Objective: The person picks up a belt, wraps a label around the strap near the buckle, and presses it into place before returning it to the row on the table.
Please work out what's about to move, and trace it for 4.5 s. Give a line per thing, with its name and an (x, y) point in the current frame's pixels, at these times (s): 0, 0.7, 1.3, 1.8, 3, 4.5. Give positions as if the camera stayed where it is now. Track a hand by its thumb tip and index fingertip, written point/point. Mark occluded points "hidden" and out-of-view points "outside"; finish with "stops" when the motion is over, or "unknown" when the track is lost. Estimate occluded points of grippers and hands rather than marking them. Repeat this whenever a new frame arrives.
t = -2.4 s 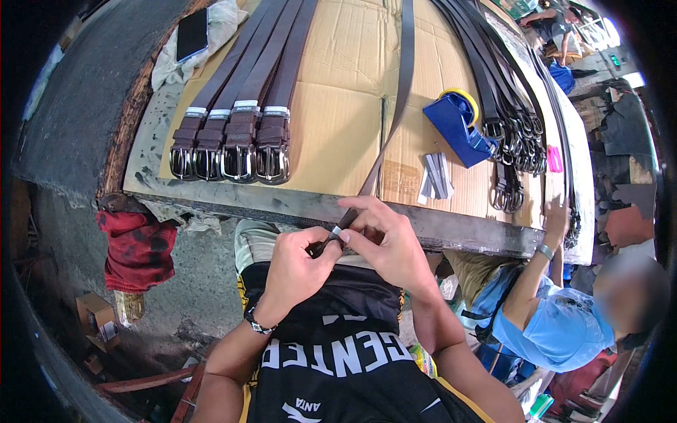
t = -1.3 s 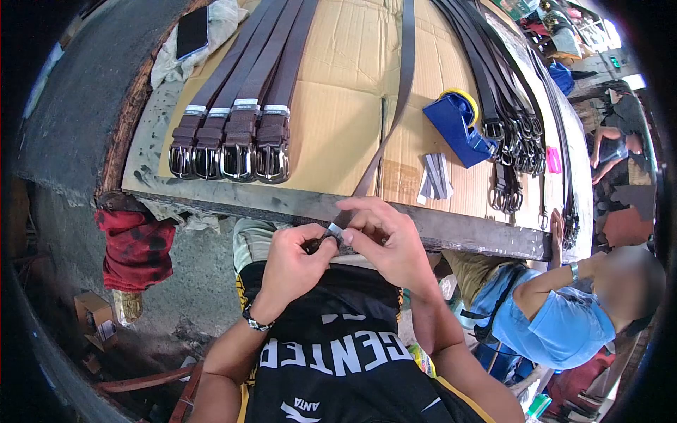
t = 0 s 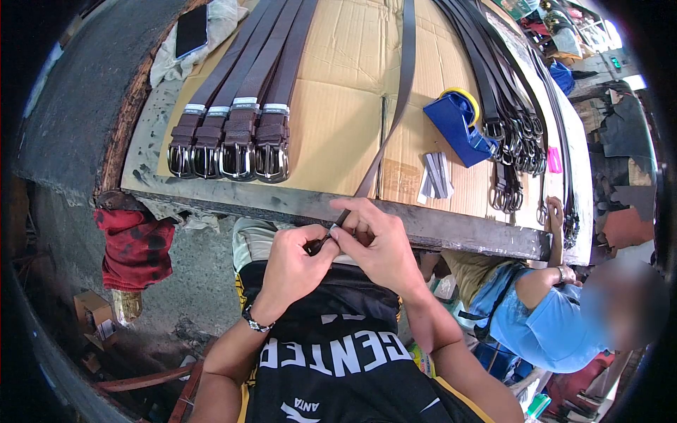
brown leather belt: (399, 116) (399, 117) (399, 113) (400, 109) (393, 61) (400, 89)
white and gray paper label: (333, 228) (332, 228) (334, 229) (333, 225) (329, 221) (348, 224)
left hand: (336, 240)/(323, 247) (332, 239)/(328, 245) (334, 242)/(333, 253) (330, 227)/(334, 241) (319, 210)/(317, 235) (335, 221)/(332, 226)
right hand: (340, 234)/(337, 207) (338, 230)/(345, 199) (343, 239)/(344, 200) (355, 227)/(360, 208) (334, 226)/(346, 233) (352, 230)/(361, 234)

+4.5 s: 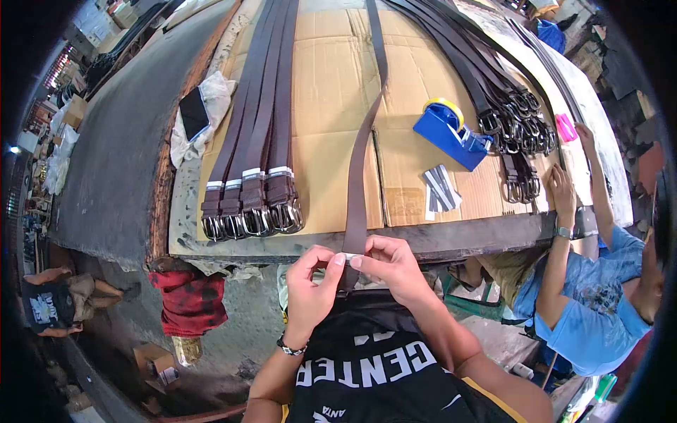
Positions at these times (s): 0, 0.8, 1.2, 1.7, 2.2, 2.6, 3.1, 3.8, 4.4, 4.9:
brown leather belt: (366, 129) (380, 132) (380, 131) (374, 125) (370, 122) (358, 125) (353, 126) (333, 129) (330, 122) (281, 128)
white and gray paper label: (350, 258) (350, 259) (353, 260) (353, 259) (356, 261) (352, 262) (346, 260) (321, 237) (321, 254) (307, 280)
left hand: (338, 258)/(338, 262) (338, 256)/(336, 266) (345, 259)/(342, 264) (345, 257)/(341, 265) (350, 258)/(344, 267) (343, 258)/(338, 267) (336, 259)/(335, 265) (310, 261)/(326, 242) (310, 280)/(324, 257) (303, 318)/(313, 290)
right hand: (354, 262)/(364, 263) (357, 261)/(358, 266) (353, 261)/(357, 262) (354, 262)/(358, 265) (356, 265)/(356, 263) (357, 263)/(360, 265) (355, 261)/(359, 267) (340, 220)/(337, 235) (338, 110)/(335, 113) (281, 81)/(285, 80)

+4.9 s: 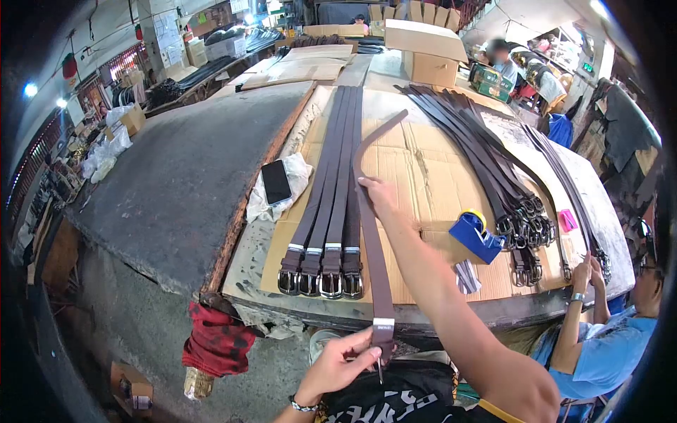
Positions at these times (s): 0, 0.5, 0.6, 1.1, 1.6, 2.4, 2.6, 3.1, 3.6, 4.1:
brown leather belt: (367, 217) (370, 239) (368, 237) (368, 233) (362, 237) (353, 203) (355, 196) (355, 180) stops
white and gray paper label: (383, 323) (396, 377) (394, 375) (386, 379) (390, 389) (358, 276) (361, 264) (357, 236) (352, 243) (354, 251)
left hand: (376, 351)/(384, 332) (390, 398)/(407, 382) (388, 396)/(405, 378) (376, 400)/(377, 393) (377, 404)/(380, 395) (361, 299)/(365, 276) (362, 287)/(367, 267) (356, 253)/(354, 235) (333, 252)/(330, 239) (341, 262)/(340, 241)
right hand: (359, 179)/(359, 179) (361, 207)/(362, 202) (358, 200)/(362, 194) (360, 186)/(357, 191) (352, 194)/(352, 194) (361, 186)/(361, 182) (366, 203)/(367, 203) (367, 221)/(363, 221) (359, 237)/(360, 226) (364, 268)/(366, 250)

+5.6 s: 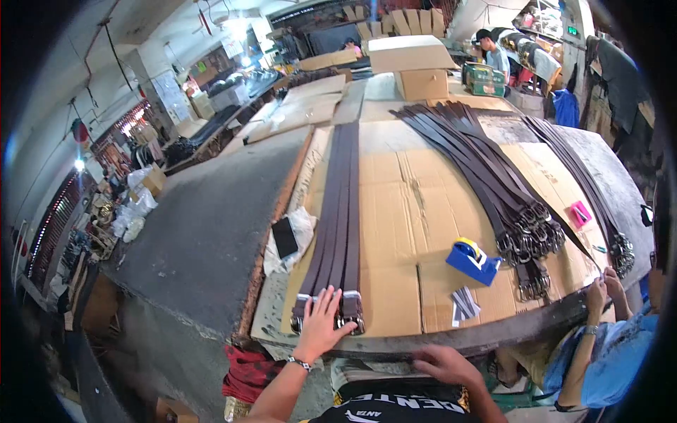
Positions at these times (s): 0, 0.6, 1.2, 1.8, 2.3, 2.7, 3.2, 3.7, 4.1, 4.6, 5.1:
brown leather belt: hidden hidden hidden hidden hidden (433, 171) (405, 230) (404, 239) (401, 242) (397, 247) (399, 250)
white and gray paper label: hidden hidden hidden hidden hidden hidden hidden (461, 301) (461, 298) (386, 331) (384, 334)
left hand: (356, 325)/(338, 292) (339, 369)/(338, 367) (351, 405)/(359, 399) (373, 395)/(375, 389) (402, 368)/(400, 367) (402, 345)/(409, 344) (397, 312)/(399, 307) (392, 315)/(394, 319) (389, 327)/(391, 324) (379, 337)/(384, 335) (384, 335)/(387, 337)
right hand: (418, 366)/(416, 354) (454, 419)/(455, 420) (449, 415)/(449, 408) (474, 350)/(473, 344) (528, 218)/(528, 219) (465, 220)/(471, 221) (407, 332)/(414, 328) (466, 311)/(471, 307) (464, 310)/(467, 308) (401, 334)/(402, 331) (398, 336)/(401, 333)

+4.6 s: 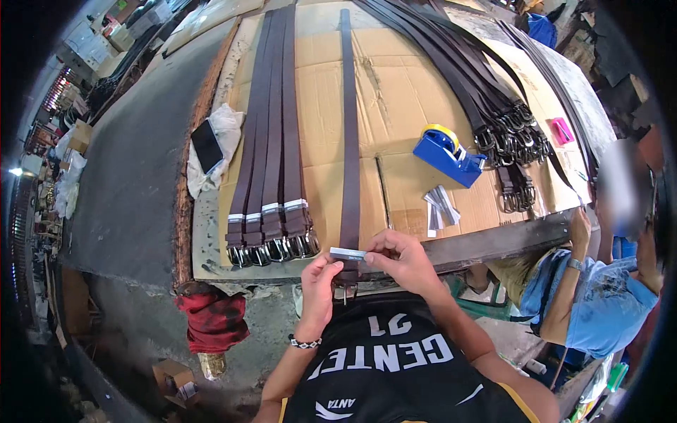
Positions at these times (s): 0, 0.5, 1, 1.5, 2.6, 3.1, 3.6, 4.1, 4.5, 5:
brown leather belt: (351, 135) (354, 139) (354, 138) (354, 138) (350, 148) stops
left hand: (339, 262)/(345, 259) (345, 258)/(349, 259) (345, 258)/(348, 263) (347, 260)/(352, 262) (335, 267)/(336, 270) (338, 265)/(341, 270) stops
right hand: (368, 257)/(370, 252) (364, 258)/(367, 254) (375, 259)/(378, 254) (365, 260)/(370, 258) (354, 264)/(354, 268) (350, 270)/(356, 273) (355, 268)/(359, 273) (354, 266)/(361, 272) (353, 264)/(357, 272) (357, 257)/(355, 265)

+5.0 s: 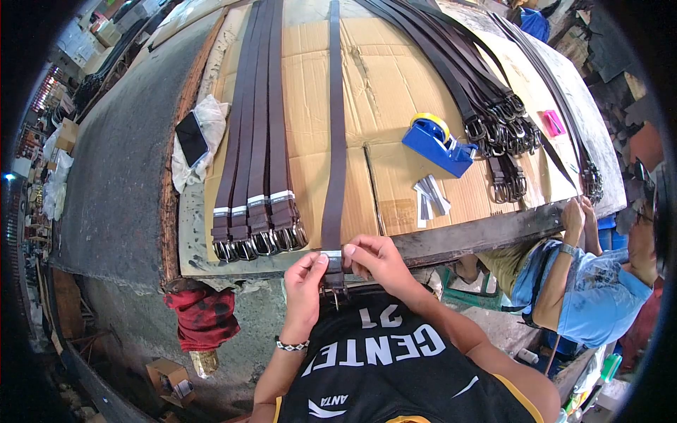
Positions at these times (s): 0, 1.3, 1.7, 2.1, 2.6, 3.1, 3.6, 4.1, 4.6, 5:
white and gray paper label: (331, 255) (336, 263) (337, 261) (336, 265) (339, 269) (339, 264) (335, 260) (339, 261) (337, 260) (330, 258)
left hand: (324, 256)/(333, 258) (325, 262)/(335, 271) (328, 261)/(333, 273) (330, 266)/(330, 280) (331, 267)/(335, 277) (336, 266)/(327, 282) (325, 255)/(328, 274) (331, 257)/(323, 276) (334, 257)/(331, 272) (326, 266)/(332, 275)
right hand: (346, 249)/(344, 257) (343, 268)/(346, 266) (345, 264)/(349, 264) (344, 269)/(351, 268) (345, 271)/(353, 271) (343, 266)/(351, 264) (344, 258)/(353, 259) (345, 261)/(358, 262) (343, 262)/(349, 262) (336, 256)/(346, 255)

